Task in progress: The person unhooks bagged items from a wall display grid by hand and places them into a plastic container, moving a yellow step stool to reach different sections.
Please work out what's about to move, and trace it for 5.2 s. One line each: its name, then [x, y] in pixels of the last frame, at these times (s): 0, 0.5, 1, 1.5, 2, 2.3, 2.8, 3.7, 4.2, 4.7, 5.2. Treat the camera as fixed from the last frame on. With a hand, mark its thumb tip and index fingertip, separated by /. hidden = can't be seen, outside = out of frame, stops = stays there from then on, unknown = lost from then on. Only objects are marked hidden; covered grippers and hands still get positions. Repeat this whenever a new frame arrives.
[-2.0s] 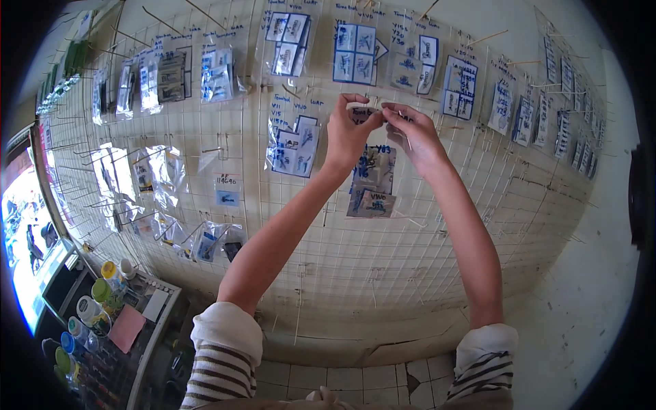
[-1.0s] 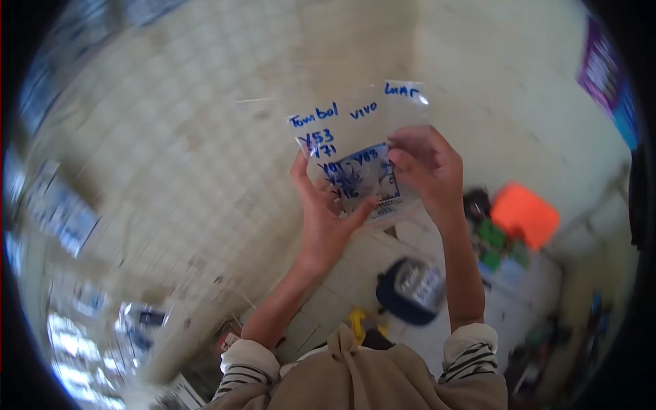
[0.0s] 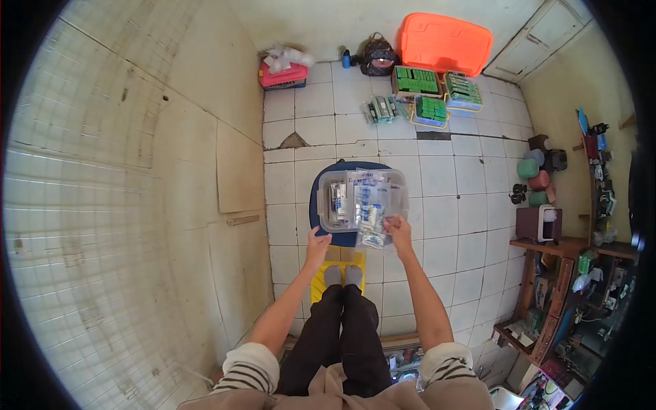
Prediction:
left hand: [331, 235]/[318, 227] [361, 198]/[345, 189] [341, 211]/[321, 199] [267, 317]/[260, 306] [229, 396]/[221, 388] unknown
right hand: [384, 222]/[387, 217] [369, 200]/[388, 192] [382, 207]/[399, 201] [367, 298]/[372, 298] [220, 333]/[229, 322] unknown

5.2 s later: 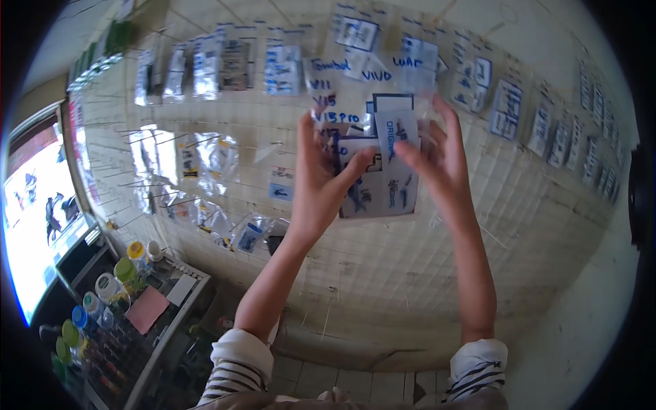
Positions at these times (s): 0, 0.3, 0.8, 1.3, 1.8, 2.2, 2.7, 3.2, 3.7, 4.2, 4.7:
clear parts bag labelled Vivo V11/V15: [375, 138] [477, 277] outside outside outside outside outside outside outside outside outside
left hand: [372, 152]/[333, 110] [468, 316]/[457, 276] outside outside outside outside outside outside outside outside outside/[377, 409]
right hand: [401, 143]/[426, 99] [494, 299]/[517, 274] outside outside outside outside outside outside outside outside outside

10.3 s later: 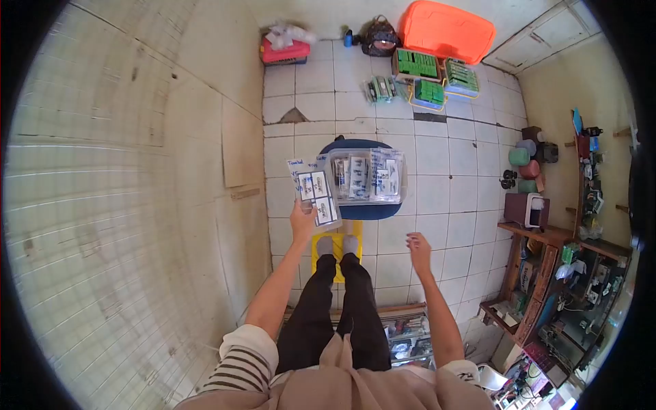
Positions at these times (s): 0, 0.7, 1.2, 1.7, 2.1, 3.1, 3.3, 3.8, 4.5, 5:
clear parts bag labelled V5/V7/V9: [315, 194] [322, 179] [338, 174] [345, 174] [343, 167] [346, 170] [341, 171] [342, 177] hidden hidden
left hand: [315, 209]/[306, 199] [322, 192]/[316, 185] [334, 186]/[331, 180] [344, 185]/[338, 179] [349, 185]/[337, 168] [338, 181]/[341, 167] [338, 185]/[336, 172] [291, 277]/[284, 266] outside unknown
right hand: [410, 239]/[408, 236] [358, 181]/[354, 176] [359, 181]/[357, 180] [359, 184]/[360, 183] [365, 178]/[365, 171] [349, 187]/[349, 172] [344, 189]/[341, 175] [377, 243]/[380, 237] [140, 383]/[134, 372] unknown

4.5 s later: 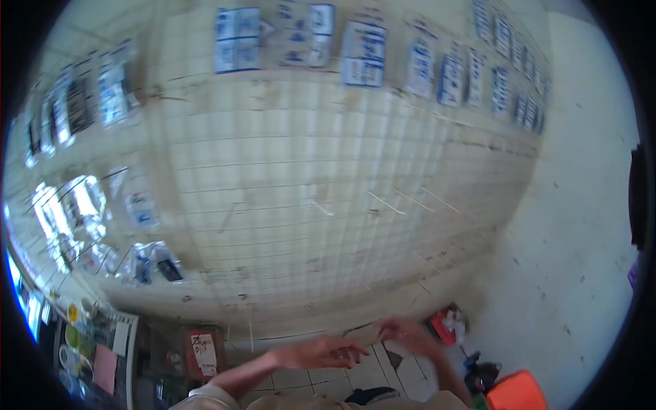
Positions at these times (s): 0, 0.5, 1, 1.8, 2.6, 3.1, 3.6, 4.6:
clear Vivo parts bag with four-panel blue card: [240, 37] [240, 37] [243, 26] outside [244, 6] outside [238, 0] [246, 11]
left hand: [353, 365]/[364, 355] [233, 16]/[224, 10] [236, 35]/[214, 25] outside [218, 7]/[213, 5] [212, 1]/outside [210, 4]/outside outside
right hand: [384, 334]/[378, 327] [256, 22]/[259, 7] [257, 29]/[281, 9] outside outside outside outside outside

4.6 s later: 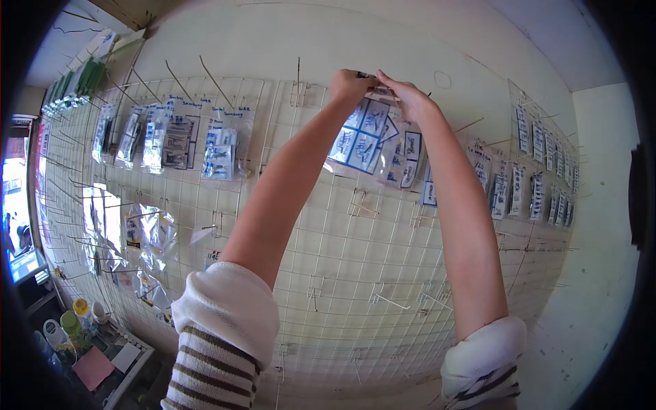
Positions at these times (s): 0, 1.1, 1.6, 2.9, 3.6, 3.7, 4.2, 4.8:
clear Vivo parts bag with four-panel blue card: [362, 129] [377, 118] [508, 314] outside outside outside hidden hidden
left hand: [376, 81]/[369, 84] [379, 68]/[370, 65] [521, 312]/[516, 265] outside outside outside outside [387, 163]/[375, 147]
right hand: [375, 73]/[373, 90] [393, 79]/[397, 61] [516, 317]/[547, 294] outside outside outside [468, 409]/[466, 407] [424, 147]/[428, 143]

